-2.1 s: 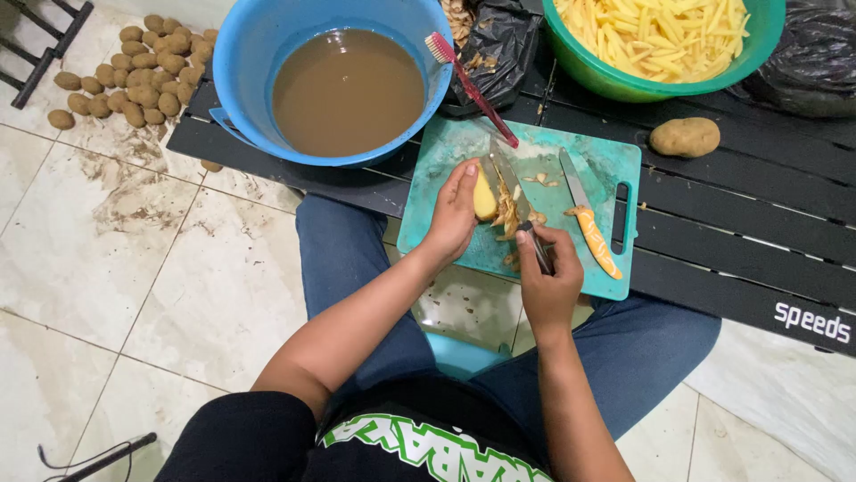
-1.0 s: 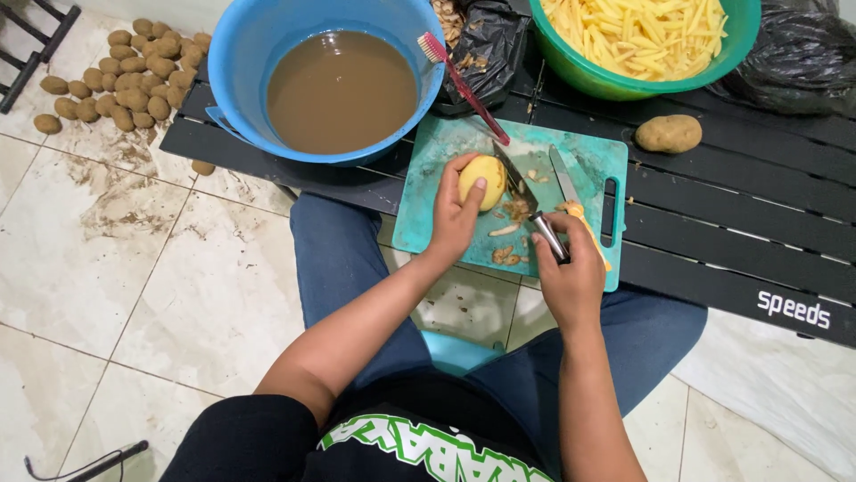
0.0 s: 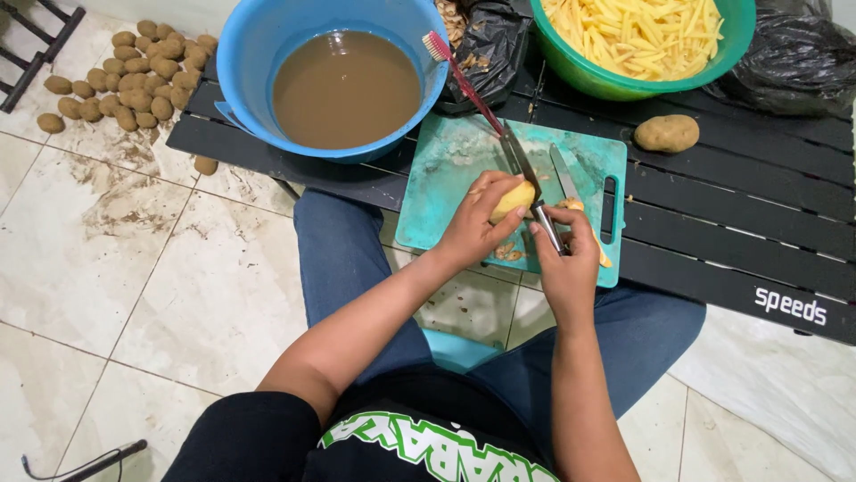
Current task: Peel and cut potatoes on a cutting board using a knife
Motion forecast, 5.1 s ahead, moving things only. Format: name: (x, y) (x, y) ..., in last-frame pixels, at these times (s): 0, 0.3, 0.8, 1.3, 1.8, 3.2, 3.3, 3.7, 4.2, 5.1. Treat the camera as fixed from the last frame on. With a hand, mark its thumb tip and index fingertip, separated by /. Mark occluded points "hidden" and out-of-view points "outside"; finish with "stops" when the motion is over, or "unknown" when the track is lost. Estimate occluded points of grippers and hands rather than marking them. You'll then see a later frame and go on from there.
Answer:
partly peeled yellow potato: (512, 202) (511, 204) (510, 214) (512, 211) (505, 199) (495, 179) (492, 179) (488, 190) (501, 197) (503, 200)
black-handled peeler knife: (534, 194) (569, 181) (520, 167) (531, 148) (573, 164) (514, 215) (512, 215) (519, 211) (526, 188) (532, 180)
left hand: (522, 210)/(522, 181) (525, 216)/(526, 187) (524, 232)/(526, 203) (524, 231)/(524, 212) (515, 194)/(472, 144) (469, 165)/(485, 158) (467, 162)/(484, 154) (475, 164)/(490, 155) (491, 172)/(501, 163) (489, 173)/(505, 169)
right hand: (534, 224)/(545, 211) (566, 221)/(585, 207) (497, 209)/(529, 191) (537, 194)/(547, 184) (558, 204)/(566, 199) (519, 241)/(525, 234) (520, 241)/(525, 234) (526, 236)/(528, 230) (536, 214)/(533, 213) (543, 204)/(541, 202)

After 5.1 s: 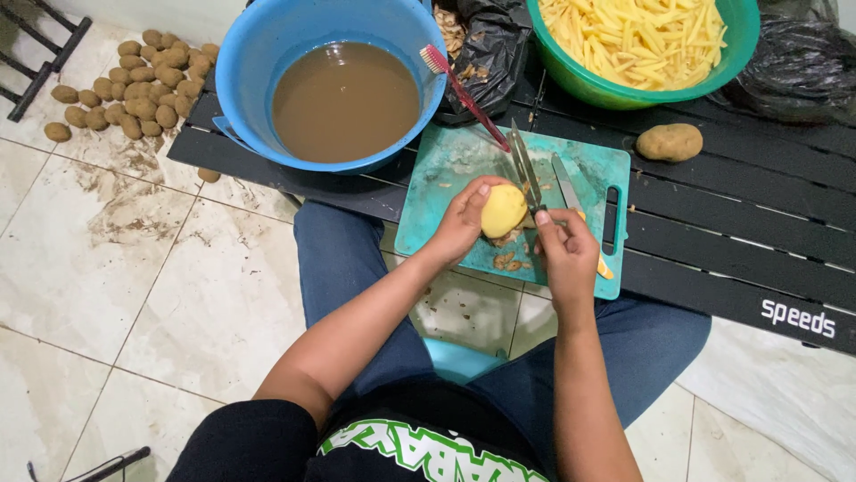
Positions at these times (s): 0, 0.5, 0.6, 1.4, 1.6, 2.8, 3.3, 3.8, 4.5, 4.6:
partly peeled yellow potato: (503, 210) (477, 185) (478, 186) (485, 189) (484, 188) (495, 202) (496, 187) (494, 183) (492, 208) (495, 216)
black-handled peeler knife: (532, 191) (534, 213) (533, 214) (556, 207) (534, 222) (525, 222) (532, 226) (510, 241) (516, 226) (520, 221)
left hand: (488, 183)/(505, 179) (449, 169)/(475, 162) (451, 170)/(476, 163) (478, 175)/(477, 169) (477, 171)/(474, 169) (491, 180)/(488, 177) (483, 167)/(499, 161) (474, 167)/(498, 186) (482, 173)/(505, 183) (492, 181)/(507, 194)
right hand: (543, 215)/(541, 213) (539, 245)/(546, 229) (542, 247)/(552, 227) (559, 246)/(569, 231) (543, 254)/(545, 242) (531, 252)/(535, 244) (541, 258)/(547, 249) (523, 265)/(529, 260) (527, 248)/(527, 251) (531, 241)/(531, 244)

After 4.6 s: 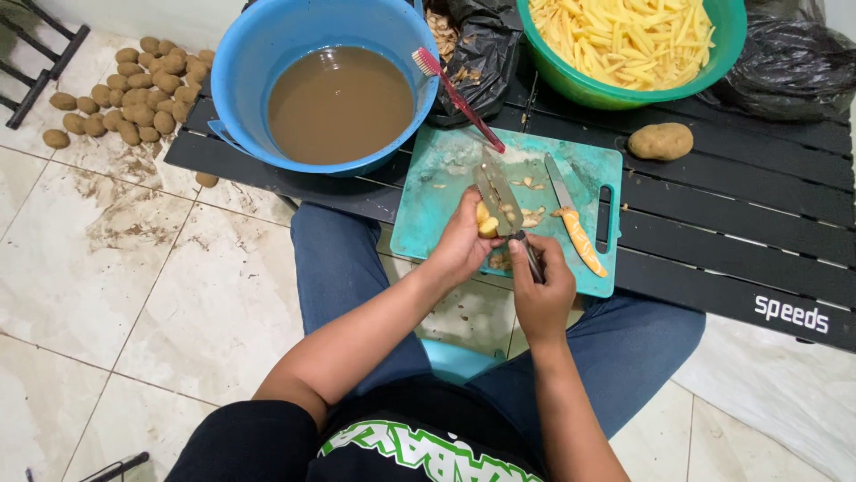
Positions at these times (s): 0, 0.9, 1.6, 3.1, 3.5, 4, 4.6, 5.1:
partly peeled yellow potato: (487, 217) (479, 207) (487, 210) (479, 206) (478, 194) (483, 207) stops
black-handled peeler knife: (511, 221) (496, 192) (524, 183) (503, 219) (505, 231) (508, 203) (513, 232) (519, 220)
left hand: (484, 182)/(499, 195) (475, 178)/(480, 179) (482, 191)/(497, 180) (472, 190)/(475, 171) (465, 186)/(471, 170) (475, 193)/(481, 175) (468, 180)/(479, 173) (470, 182)/(482, 176)
right hand: (522, 241)/(523, 244) (504, 211)/(505, 215) (536, 207)/(538, 207) (510, 242)/(514, 242) (518, 256)/(520, 257) (519, 221)/(516, 228) (522, 252)/(528, 250) (529, 239)/(531, 241)

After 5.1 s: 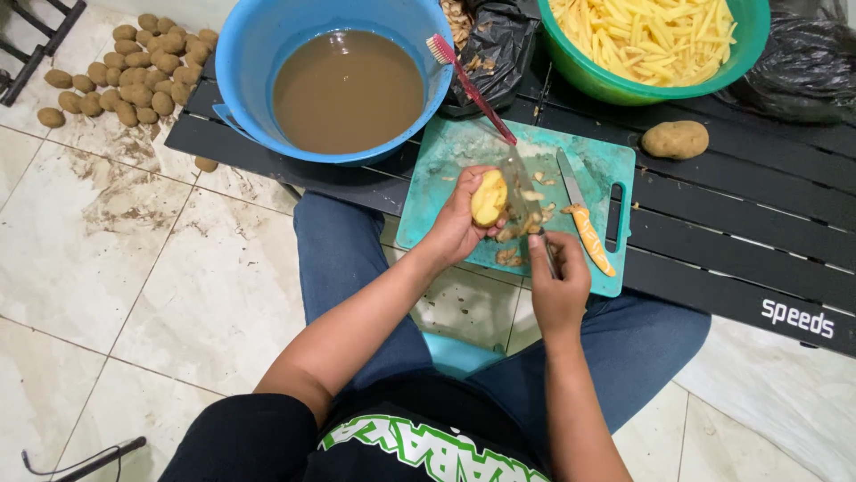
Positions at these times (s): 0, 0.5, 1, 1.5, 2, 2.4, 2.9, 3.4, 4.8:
black-handled peeler knife: (530, 217) (520, 239) (545, 222) (527, 240) (530, 242) (524, 236) (519, 232) (557, 204) (528, 217)
left hand: (481, 177)/(492, 170) (479, 181)/(483, 168) (480, 183)/(481, 168) (477, 179)/(478, 171) (475, 175)/(478, 169) (477, 178)/(480, 174) (475, 180)/(477, 172) (490, 193)/(494, 171) (484, 187)/(492, 164)
right hand: (539, 237)/(542, 239) (529, 261)/(539, 255) (551, 244)/(560, 245) (533, 264)/(544, 262) (538, 268)/(551, 266) (531, 261)/(543, 260) (528, 255)/(540, 257) (558, 226)/(566, 230) (537, 237)/(544, 239)

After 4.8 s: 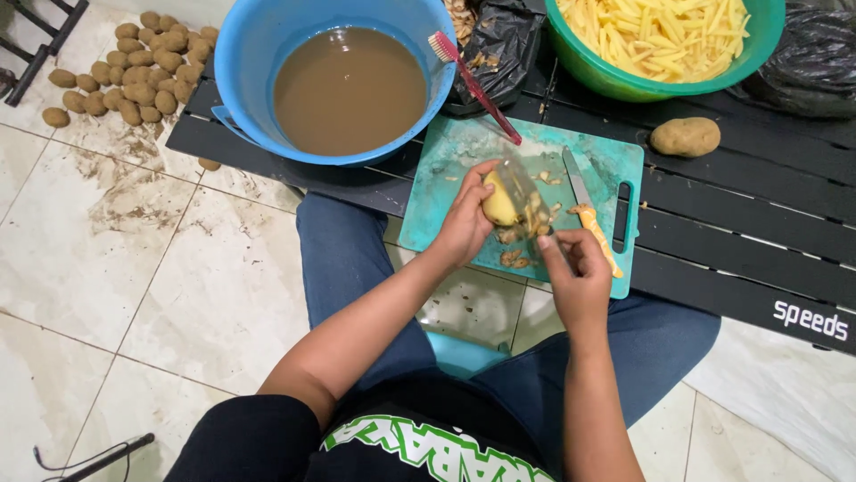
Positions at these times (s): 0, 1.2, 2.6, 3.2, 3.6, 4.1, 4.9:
partly peeled yellow potato: (500, 198) (495, 206) (508, 226) (487, 197) (480, 185) (496, 175) (504, 194)
black-handled peeler knife: (535, 218) (516, 227) (537, 209) (523, 235) (518, 243) (531, 227) (536, 210)
left hand: (490, 187)/(498, 163) (482, 175)/(500, 173) (505, 198)/(517, 208) (484, 173)/(498, 175) (465, 166)/(493, 172) (483, 150)/(516, 167) (501, 161)/(525, 167)
right hand: (545, 239)/(552, 240) (525, 249)/(527, 255) (551, 231)/(555, 238) (535, 259)/(537, 261) (527, 267)/(532, 264) (542, 254)/(550, 254) (543, 236)/(550, 240)

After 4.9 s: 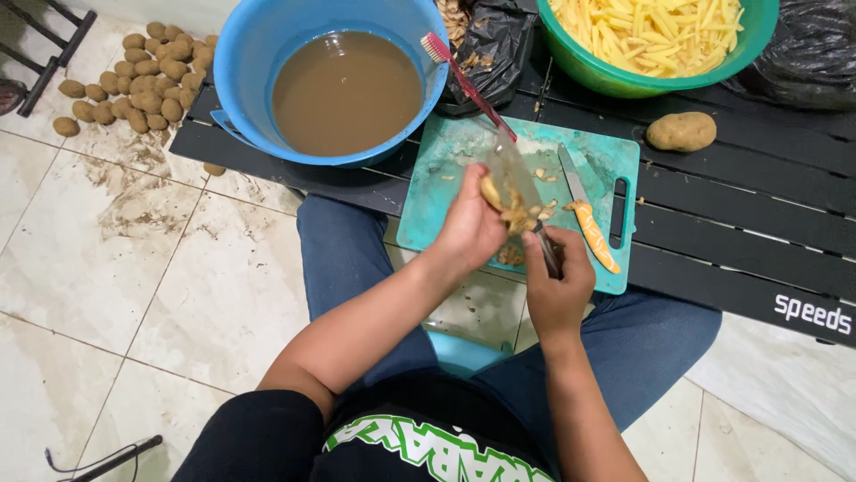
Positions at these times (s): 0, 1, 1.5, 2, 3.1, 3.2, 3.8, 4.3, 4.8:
black-handled peeler knife: (526, 208) (518, 221) (517, 207) (516, 223) (522, 214) (513, 223) (521, 196) (524, 212) (520, 217)
left hand: (491, 160)/(516, 166) (476, 158)/(503, 170) (485, 172)/(507, 177) (474, 161)/(501, 164) (479, 170)/(499, 173) (476, 167)/(496, 170) (490, 171)/(508, 177) (478, 157)/(500, 156) (476, 161)/(502, 162)
right hand: (533, 233)/(540, 237) (528, 245)/(534, 250) (527, 231)/(535, 236) (527, 249)/(537, 250) (531, 234)/(542, 234) (524, 247)/(529, 250) (530, 224)/(537, 232) (530, 233)/(539, 239) (530, 240)/(536, 245)

